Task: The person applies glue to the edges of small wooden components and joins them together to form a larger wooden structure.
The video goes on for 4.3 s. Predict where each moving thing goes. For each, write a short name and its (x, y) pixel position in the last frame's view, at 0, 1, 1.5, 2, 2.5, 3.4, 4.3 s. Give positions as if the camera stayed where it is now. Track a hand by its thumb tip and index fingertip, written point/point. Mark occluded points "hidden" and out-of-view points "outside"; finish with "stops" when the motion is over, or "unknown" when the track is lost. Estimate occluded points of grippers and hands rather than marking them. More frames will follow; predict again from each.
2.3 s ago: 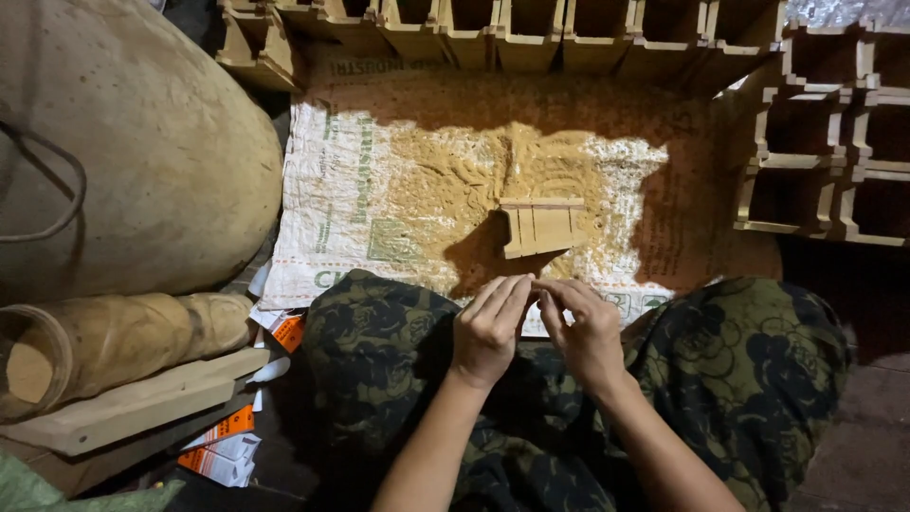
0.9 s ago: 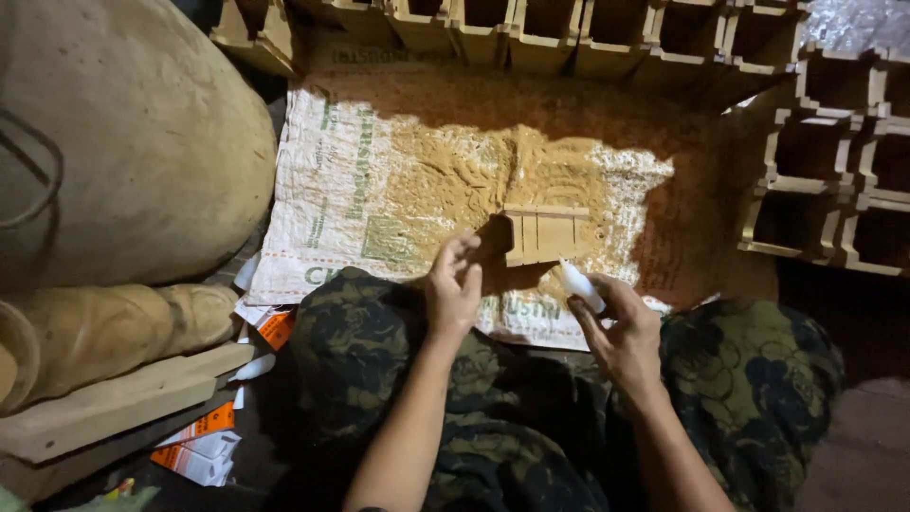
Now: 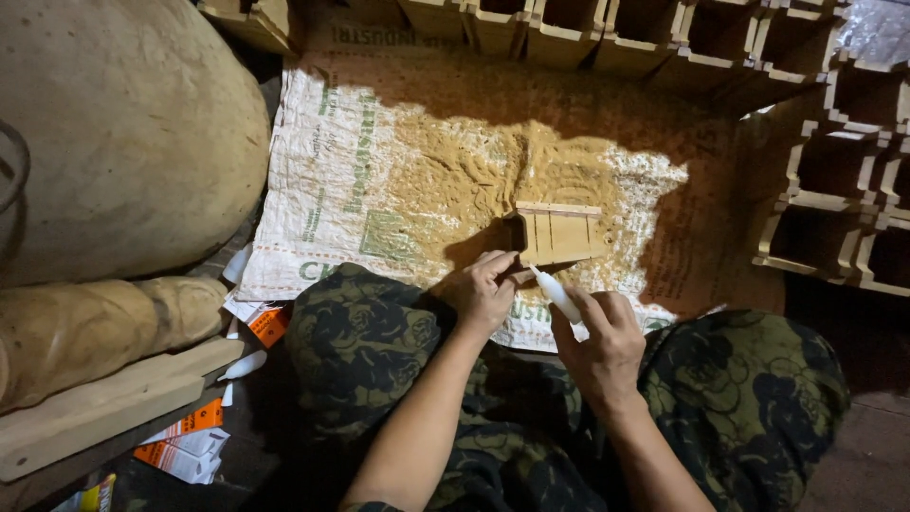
small white glue bottle: (559, 297) (553, 297) (553, 298) (554, 299) (556, 298) (573, 296) (586, 293)
right hand: (560, 303)/(566, 290) (560, 303)/(560, 289) (559, 303)/(560, 291) (562, 306)/(561, 293) (566, 307)/(563, 291) (580, 304)/(581, 293) (589, 302)/(594, 292)

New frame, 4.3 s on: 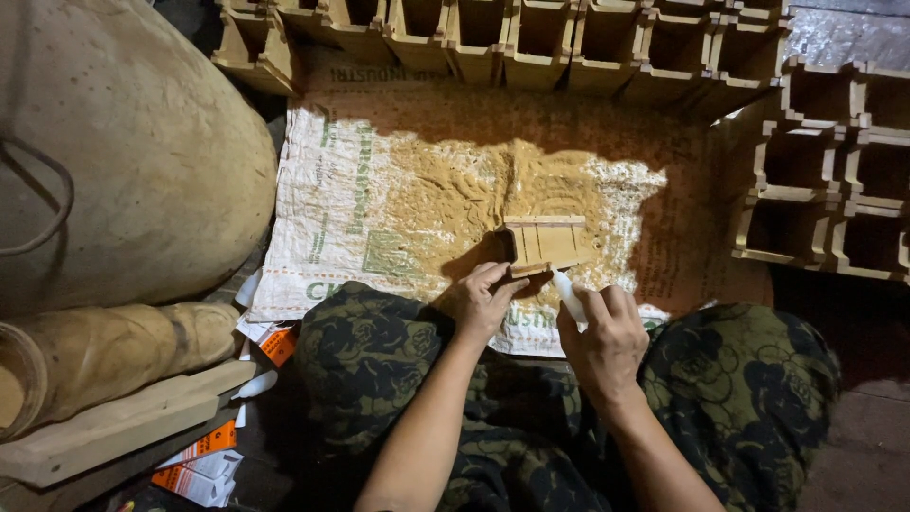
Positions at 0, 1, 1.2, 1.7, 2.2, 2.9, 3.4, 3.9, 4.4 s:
small square wooden pot: (545, 243) (545, 243) (545, 243) (545, 243) (545, 243) (545, 243) (545, 243) (545, 243) (490, 257)
small white glue bottle: (569, 296) (580, 293) (584, 292) (592, 291) (598, 290) (619, 287) (606, 289) (637, 266) (639, 249)
left hand: (525, 280)/(517, 276) (527, 280)/(519, 274) (528, 279)/(520, 274) (527, 281)/(519, 274) (530, 281)/(520, 275) (525, 282)/(515, 273) (527, 283)/(517, 272) (525, 286)/(512, 285) (467, 246)/(465, 256)
right hand: (573, 304)/(576, 293) (584, 300)/(589, 291) (587, 302)/(593, 293) (596, 299)/(600, 293) (599, 297)/(606, 291) (619, 297)/(629, 290) (607, 298)/(612, 289) (625, 270)/(642, 259) (635, 262)/(656, 245)

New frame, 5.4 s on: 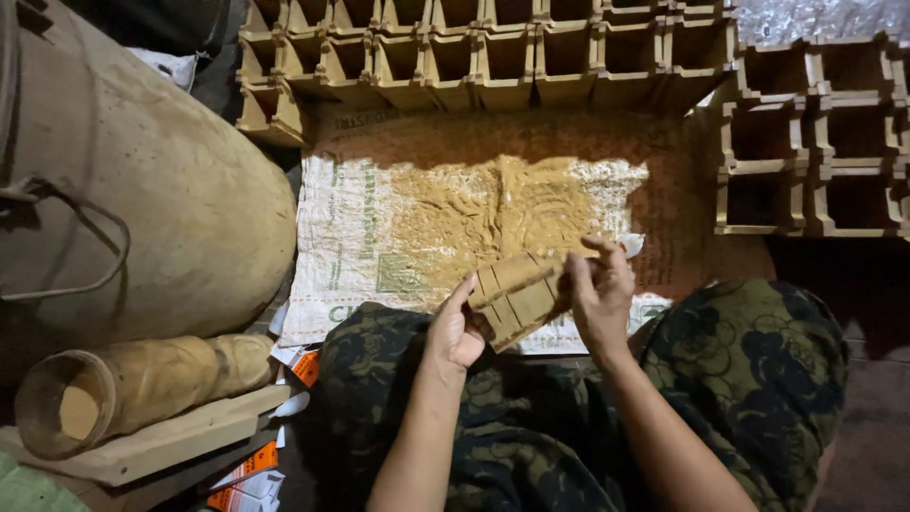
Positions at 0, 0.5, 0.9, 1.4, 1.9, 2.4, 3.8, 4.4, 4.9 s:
small square wooden pot: (516, 296) (514, 290) (504, 287) (496, 273) (486, 260) (463, 248) (489, 274) (496, 279) (499, 279)
left hand: (480, 267)/(482, 281) (477, 264)/(477, 280) (479, 265)/(476, 278) (462, 264)/(464, 275) (452, 250)/(452, 264) (488, 286)/(476, 298) (506, 311)/(456, 234) (508, 315)/(471, 239) (513, 316)/(479, 241)
right hand: (575, 255)/(584, 237) (570, 253)/(570, 234) (560, 265)/(559, 265) (532, 276)/(527, 287) (483, 369)/(480, 357) (563, 286)/(561, 290) (539, 234)/(538, 221) (545, 243)/(548, 241) (535, 261)/(535, 261)

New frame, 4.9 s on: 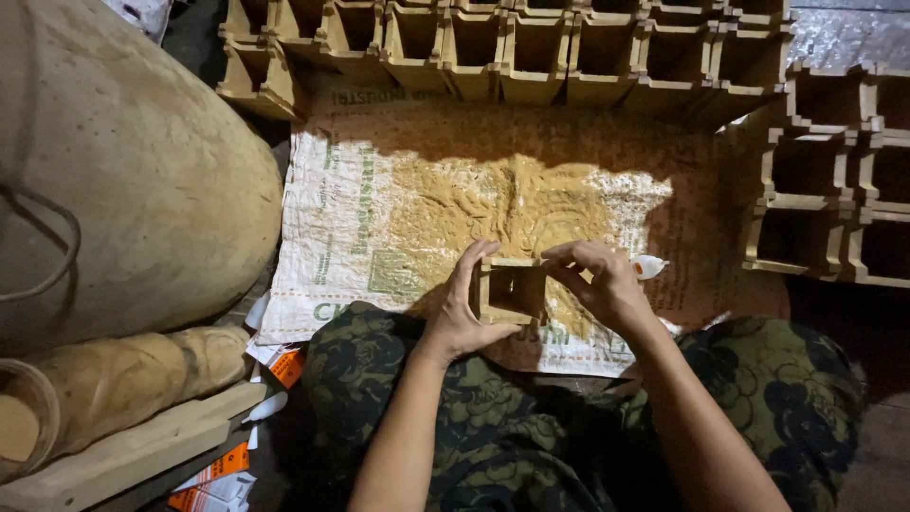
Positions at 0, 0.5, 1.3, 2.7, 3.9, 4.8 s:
small square wooden pot: (510, 290) (514, 292) (526, 293) (524, 288) (535, 293) (524, 291)
left hand: (520, 330)/(491, 246) (520, 328)/(494, 242) (529, 335)/(504, 243) (526, 330)/(497, 242) (533, 336)/(508, 253) (540, 321)/(524, 261)
right hand: (548, 272)/(548, 271) (555, 266)/(552, 260) (575, 183)/(582, 166) (564, 263)/(565, 247) (580, 193)/(585, 189) (541, 275)/(537, 276)

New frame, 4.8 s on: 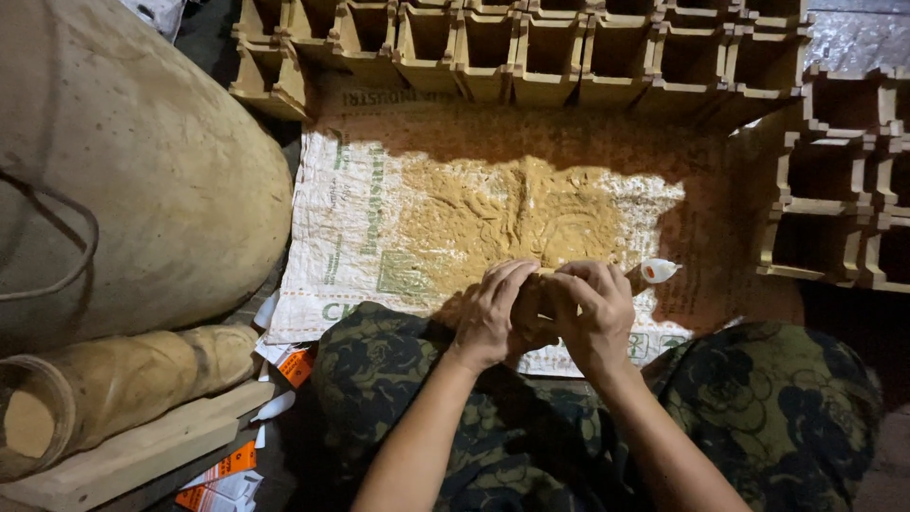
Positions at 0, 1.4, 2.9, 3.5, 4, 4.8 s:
small square wooden pot: (537, 296) (491, 263) (522, 269) (519, 265) (527, 266) (538, 264)
left hand: (553, 325)/(537, 265) (511, 298)/(453, 233) (526, 308)/(497, 230) (531, 304)/(492, 225) (536, 309)/(496, 224) (522, 298)/(508, 233)
right hand: (554, 280)/(550, 281) (586, 304)/(582, 291) (555, 294)/(559, 283) (565, 280)/(567, 270) (573, 318)/(558, 304) (527, 306)/(527, 303)

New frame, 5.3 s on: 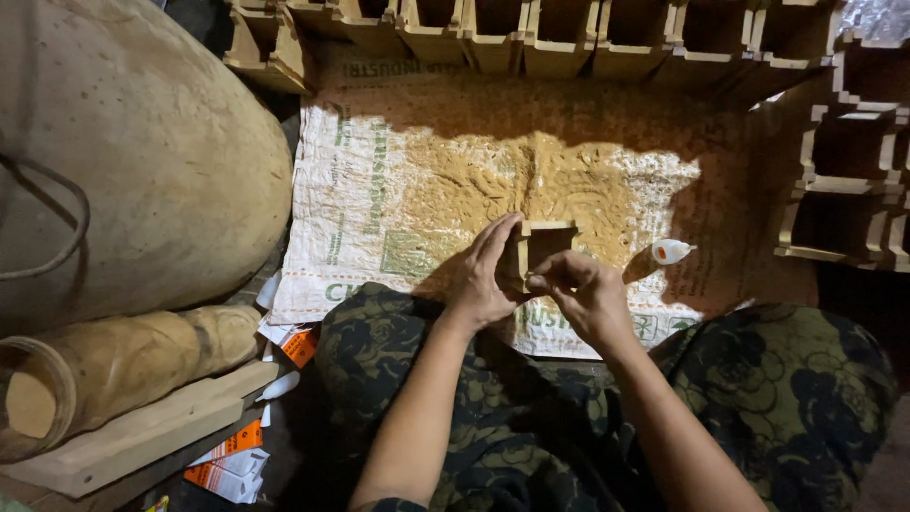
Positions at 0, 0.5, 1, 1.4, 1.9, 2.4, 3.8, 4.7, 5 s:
small white glue bottle: (670, 252) (670, 252) (670, 252) (672, 254) (659, 292) (615, 309) (612, 315) stops
left hand: (543, 286)/(524, 218) (546, 283)/(523, 217) (539, 289)/(514, 213) (544, 295)/(511, 220) (536, 291)/(504, 214) (540, 292)/(504, 216) stops
right hand: (533, 283)/(538, 272) (521, 283)/(534, 266) (653, 260)/(673, 258) (642, 261)/(702, 252) (640, 303)/(670, 276) (607, 313)/(618, 300) (611, 317)/(615, 310) stops

